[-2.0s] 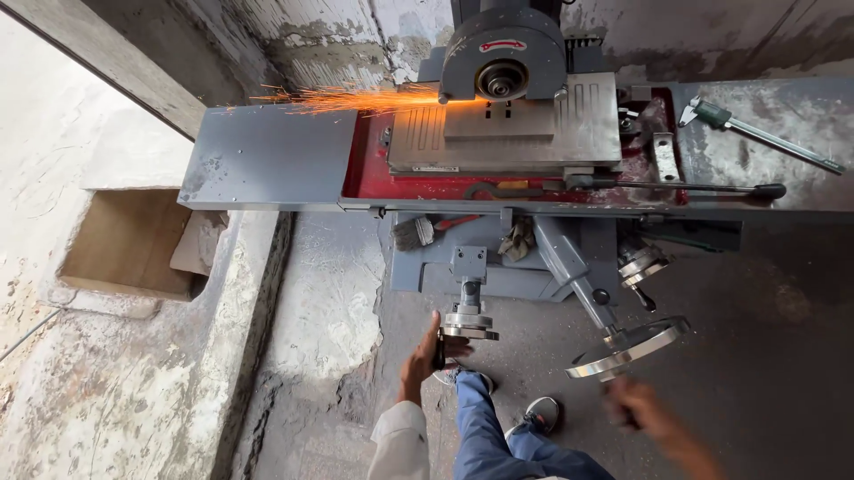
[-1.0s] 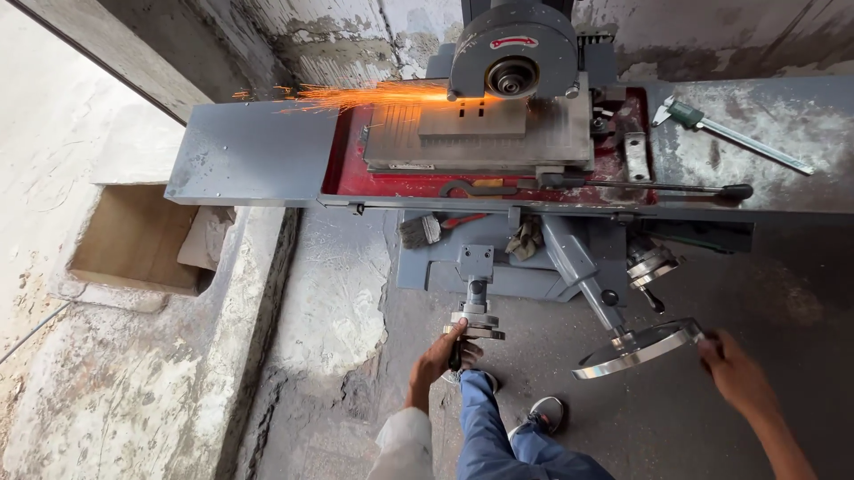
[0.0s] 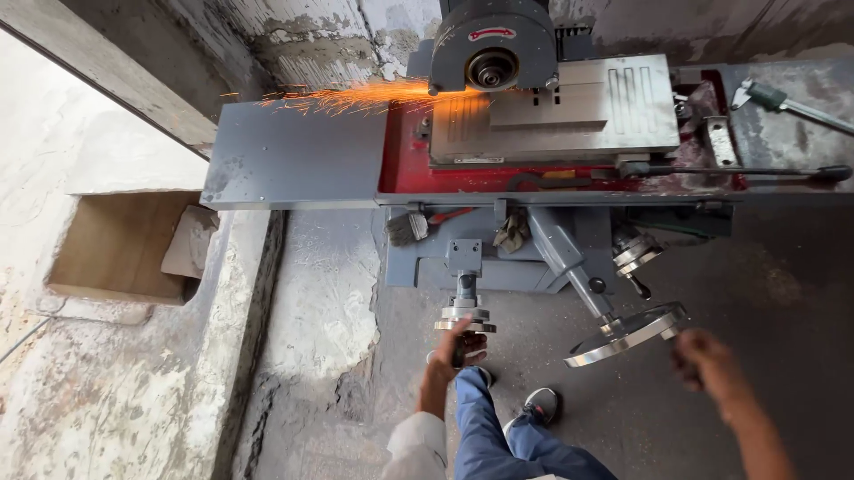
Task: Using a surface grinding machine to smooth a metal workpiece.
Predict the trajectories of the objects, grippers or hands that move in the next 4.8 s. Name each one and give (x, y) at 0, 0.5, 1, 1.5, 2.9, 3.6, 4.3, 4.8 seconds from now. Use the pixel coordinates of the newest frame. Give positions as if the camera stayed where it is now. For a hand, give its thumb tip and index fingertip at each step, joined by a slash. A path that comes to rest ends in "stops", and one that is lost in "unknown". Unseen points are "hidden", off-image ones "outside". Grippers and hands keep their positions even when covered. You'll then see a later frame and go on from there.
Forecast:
left hand: (468, 316)/(480, 326) (490, 322)/(486, 324) (486, 320)/(483, 322) (498, 326)/(474, 327) (482, 339)/(474, 332) (488, 337)/(481, 332) (493, 344)/(485, 334) (475, 348)/(452, 333)
right hand: (677, 334)/(669, 354) (586, 370)/(586, 381) (583, 369)/(581, 383) (579, 376)/(572, 394) (662, 339)/(648, 360) (650, 332)/(653, 341) (664, 345)/(658, 374) (651, 356)/(650, 379)

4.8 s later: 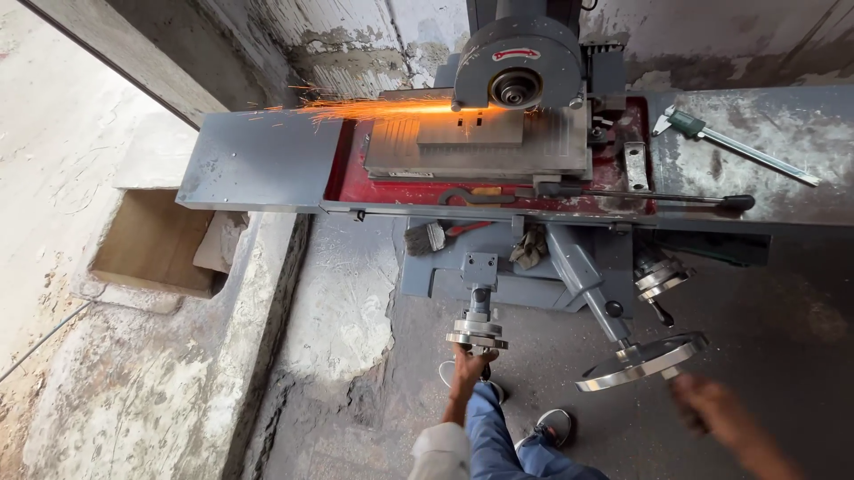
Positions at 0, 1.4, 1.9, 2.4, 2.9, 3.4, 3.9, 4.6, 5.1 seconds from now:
large chrome handwheel with crank handle: (640, 363) (652, 351) (652, 347) (655, 357) (658, 355) (652, 360) (650, 364) (651, 360) (640, 354)
left hand: (490, 355)/(468, 338) (457, 317)/(466, 332) (456, 322)/(468, 338) (461, 328)/(461, 335) (464, 324)/(469, 331) (468, 334)/(470, 332) (467, 332)/(470, 330) (497, 333)/(457, 321) (489, 330)/(451, 320)
right hand: (674, 379)/(672, 403) (697, 363)/(687, 383) (714, 358)/(716, 366) (699, 352)/(702, 362) (617, 391)/(612, 407) (606, 396)/(598, 402) (609, 393)/(601, 402) (610, 384)/(606, 400) (604, 376)/(602, 398)

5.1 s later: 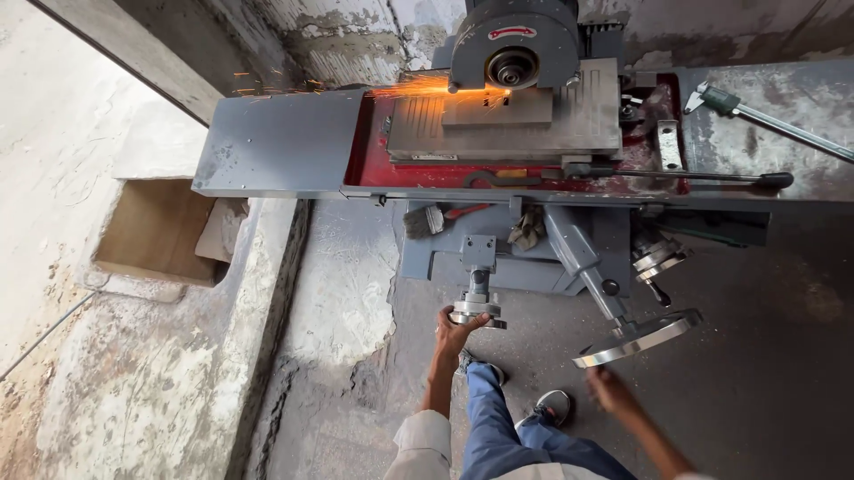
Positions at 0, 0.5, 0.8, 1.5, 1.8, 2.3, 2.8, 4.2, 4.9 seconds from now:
left hand: (488, 317)/(449, 308) (505, 324)/(452, 310) (499, 320)/(449, 308) (469, 313)/(478, 325) (473, 313)/(473, 330) (488, 321)/(482, 334) (473, 316)/(501, 332) (502, 315)/(497, 321) (517, 317)/(478, 319)
right hand: (600, 361)/(599, 382) (586, 374)/(585, 398) (681, 344)/(677, 369) (624, 353)/(627, 360) (688, 349)/(669, 364) (599, 371)/(596, 387) (609, 374)/(604, 390) (694, 333)/(690, 352) (701, 341)/(685, 358)

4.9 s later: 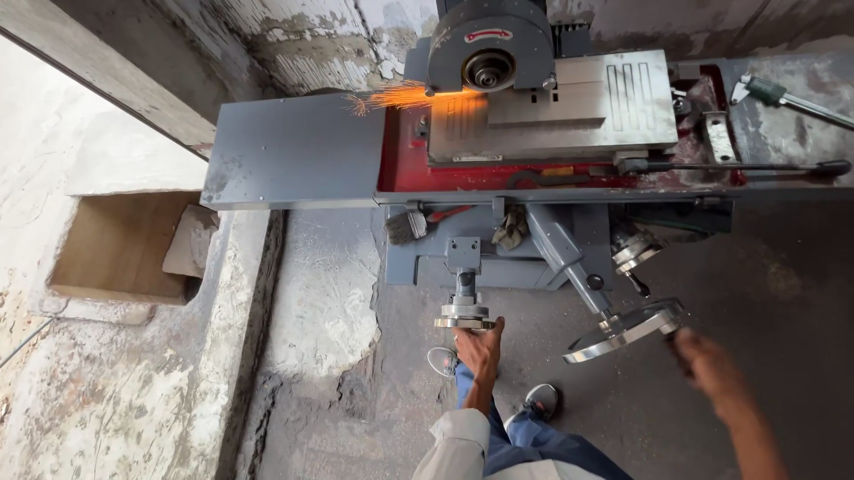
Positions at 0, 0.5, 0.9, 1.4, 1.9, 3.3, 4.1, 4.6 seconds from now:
small chrome handwheel with black handle: (464, 320) (462, 328) (466, 329) (466, 325) (473, 323) (468, 334) (487, 343) (471, 330)
large chrome handwheel with crank handle: (622, 332) (618, 341) (621, 341) (624, 337) (636, 340) (624, 348) (650, 356) (629, 345)
left hand: (502, 323)/(463, 326) (491, 343)/(474, 327) (493, 343)/(483, 332) (491, 339)/(466, 328) (438, 318)/(450, 329) (445, 325)/(451, 333) (459, 331)/(467, 327) (456, 330)/(452, 327)
right hand: (676, 338)/(662, 354) (676, 333)/(669, 349) (645, 341)/(649, 352) (596, 378)/(593, 392) (599, 376)/(598, 395) (680, 342)/(677, 358) (597, 395)/(601, 397) (622, 363)/(630, 366)

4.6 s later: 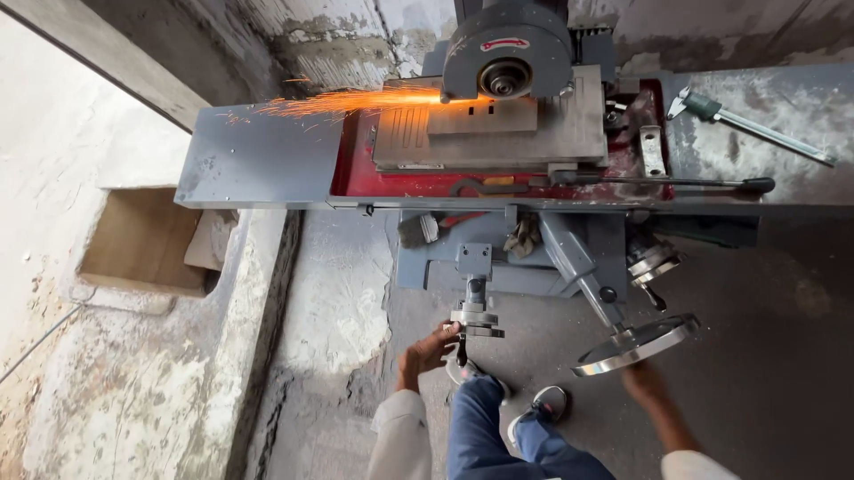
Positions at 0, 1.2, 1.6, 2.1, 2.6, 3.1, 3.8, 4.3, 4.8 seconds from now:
left hand: (457, 329)/(455, 325) (479, 332)/(447, 322) (472, 332)/(443, 324) (473, 330)/(448, 321) (475, 322)/(438, 317) (434, 318)/(444, 344) (480, 323)/(476, 337) (473, 328)/(471, 342) (475, 329)/(474, 341)
right hand: (628, 363)/(636, 367) (615, 379)/(605, 399) (678, 351)/(683, 374) (678, 342)/(683, 365) (666, 345)/(668, 372) (672, 353)/(667, 359) (697, 339)/(696, 360) (677, 344)/(677, 352) (679, 346)/(676, 347)

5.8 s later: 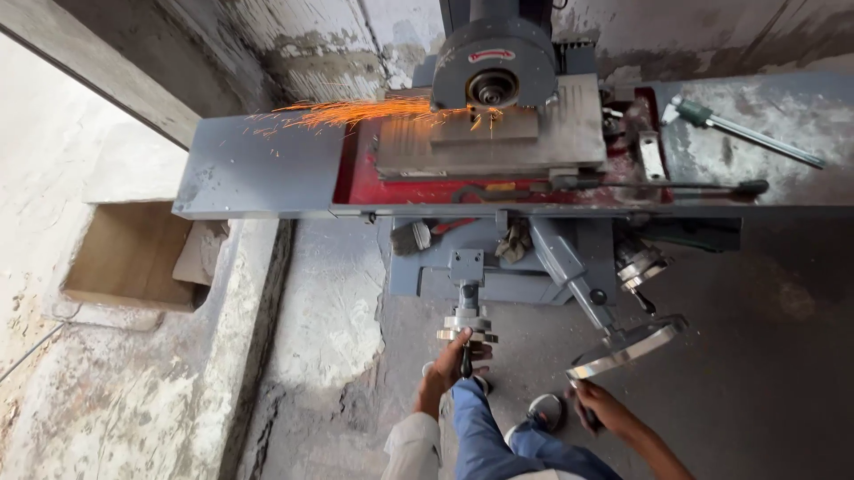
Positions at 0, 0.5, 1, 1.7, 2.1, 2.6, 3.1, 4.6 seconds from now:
left hand: (469, 332)/(483, 338) (468, 333)/(480, 344) (505, 332)/(481, 334) (496, 349)/(490, 343) (503, 351)/(495, 343) (444, 352)/(450, 345) (448, 327)/(453, 339) (444, 332)/(449, 342)
right hand: (590, 386)/(581, 394) (583, 391)/(573, 402) (647, 372)/(637, 392) (600, 376)/(596, 389) (621, 392)/(619, 403) (676, 346)/(679, 344) (685, 357)/(689, 377) (590, 383)/(602, 396)

